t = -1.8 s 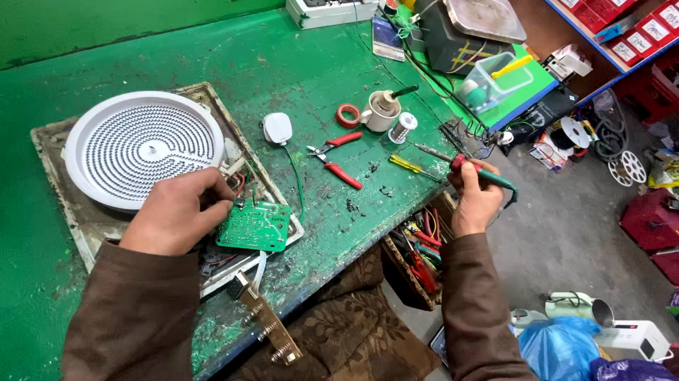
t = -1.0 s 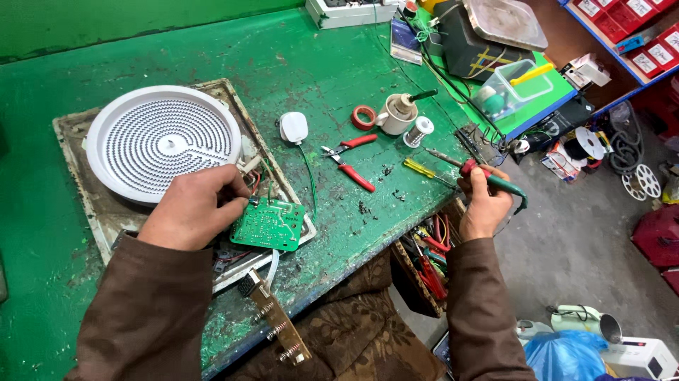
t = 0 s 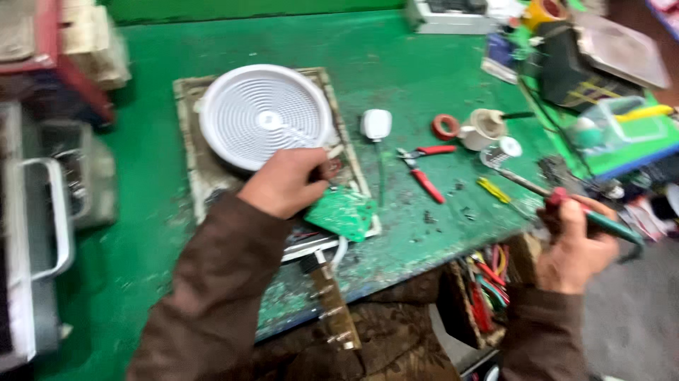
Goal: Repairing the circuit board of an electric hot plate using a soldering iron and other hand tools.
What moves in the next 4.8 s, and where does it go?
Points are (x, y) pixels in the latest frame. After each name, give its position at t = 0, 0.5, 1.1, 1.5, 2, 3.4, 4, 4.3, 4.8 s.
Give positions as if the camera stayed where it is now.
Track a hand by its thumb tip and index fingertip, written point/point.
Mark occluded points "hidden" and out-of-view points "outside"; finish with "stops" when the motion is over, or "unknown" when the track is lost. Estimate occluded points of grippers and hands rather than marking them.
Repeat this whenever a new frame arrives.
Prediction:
red and green soldering iron: (565, 203) (316, 212) (295, 206) (293, 206) (363, 210) hidden outside outside (647, 196)
right hand: (569, 202)/(577, 202) (424, 202)/(436, 186) (407, 197)/(415, 184) (404, 198)/(411, 187) (463, 204)/(475, 193) (667, 257)/(672, 248) outside outside (577, 224)/(564, 217)

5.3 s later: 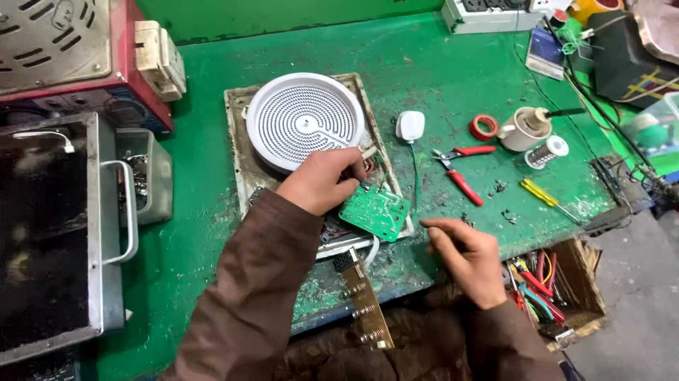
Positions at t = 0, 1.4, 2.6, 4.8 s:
left hand: (356, 183)/(361, 177) (341, 152)/(355, 148) (348, 143)/(365, 134) (247, 138)/(249, 127)

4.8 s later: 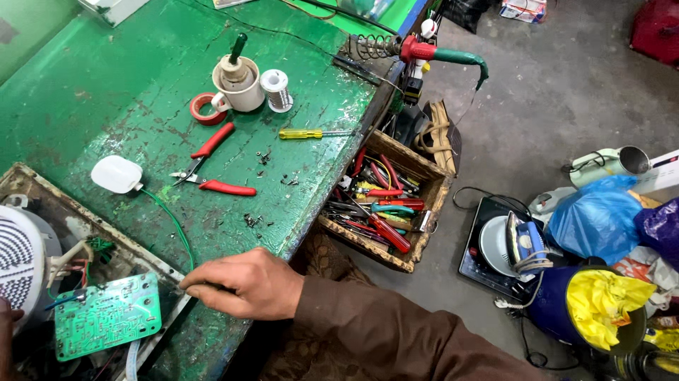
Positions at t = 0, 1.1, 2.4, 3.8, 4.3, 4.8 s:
blue and yellow toothbrush: hidden hidden hidden outside (58, 341) (46, 337)
left hand: (7, 306)/(3, 290) outside outside (31, 346)/(17, 316) (102, 331)/(76, 292) (94, 333)/(75, 294)
right hand: (195, 293)/(183, 285) (329, 229)/(322, 232) (373, 180)/(372, 171) (180, 275)/(138, 261) (222, 261)/(169, 271) (221, 252)/(164, 267)

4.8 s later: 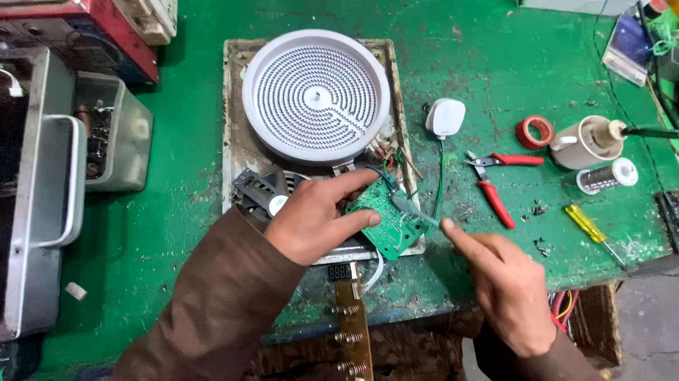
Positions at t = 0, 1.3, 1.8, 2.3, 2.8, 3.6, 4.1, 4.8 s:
blue and yellow toothbrush: (437, 223) (425, 214) (441, 205) (518, 246) (549, 240) (561, 254) stops
green circuit board: (388, 219) (381, 215) (385, 217) (385, 215) (389, 221) (387, 235) stops
left hand: (374, 216)/(375, 173) (370, 217)/(369, 174) (372, 215)/(372, 172) (371, 216)/(371, 176) (378, 211)/(366, 175) (364, 183)/(430, 189) (395, 182)/(412, 192) (383, 196)/(377, 197)
right hand: (481, 252)/(447, 223) (449, 256)/(433, 218) (451, 233)/(442, 197) (520, 269)/(532, 239) (547, 244)/(553, 232) unknown

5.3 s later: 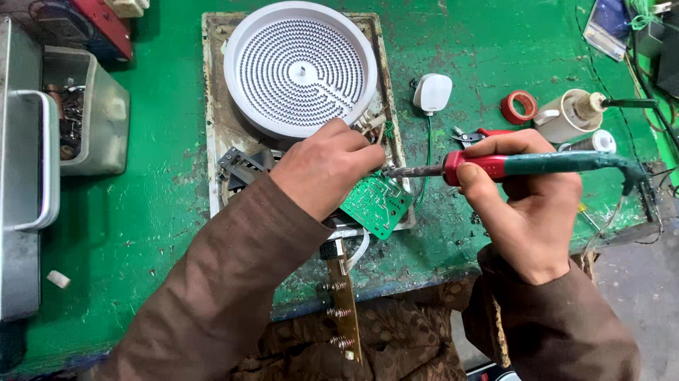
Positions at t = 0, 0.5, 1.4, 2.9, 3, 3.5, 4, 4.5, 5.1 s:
red and green soldering iron: (472, 168) (479, 171) (475, 187) (474, 176) (475, 177) (598, 221) outside outside outside
red-handled wire cutters: (477, 138) (477, 138) (477, 138) (477, 138) (477, 138) (477, 138) (477, 138) (477, 138) (476, 158)
left hand: (360, 169)/(363, 167) (361, 167)/(364, 166) (362, 164)/(366, 164) (355, 161)/(365, 166) (349, 159)/(364, 163) (376, 155)/(374, 150) (383, 154)/(404, 152) (420, 153)/(431, 159) (419, 141)/(427, 135)
right hand: (464, 164)/(474, 153) (460, 167)/(470, 156) (452, 176)/(466, 170) (454, 172)/(464, 160) (452, 173)/(462, 160) (580, 209)/(594, 207) outside outside (465, 182)/(494, 128)

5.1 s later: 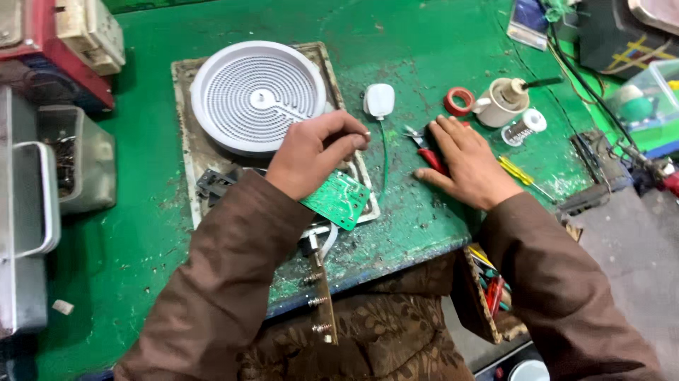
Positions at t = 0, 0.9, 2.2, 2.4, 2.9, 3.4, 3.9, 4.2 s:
red-handled wire cutters: (429, 151) (397, 164) (386, 166) (385, 167) (422, 150) (412, 150) stops
thin dark green screwdriver: (540, 83) (540, 83) (540, 83) (540, 83) (540, 83) (540, 83) (526, 62) (528, 66)
left hand: (360, 140)/(366, 134) (364, 141)/(372, 142) (364, 145)/(374, 140) (364, 145)/(374, 141) (366, 149)/(371, 150) (358, 150)/(368, 148) (363, 156)/(368, 153) (358, 154)/(364, 153)
right hand: (417, 173)/(433, 122) (380, 164)/(388, 142) (385, 166)/(379, 138) (384, 167)/(378, 144) (403, 159)/(400, 136) (471, 137)/(481, 111) (526, 71)/(538, 52) (528, 71)/(533, 53)

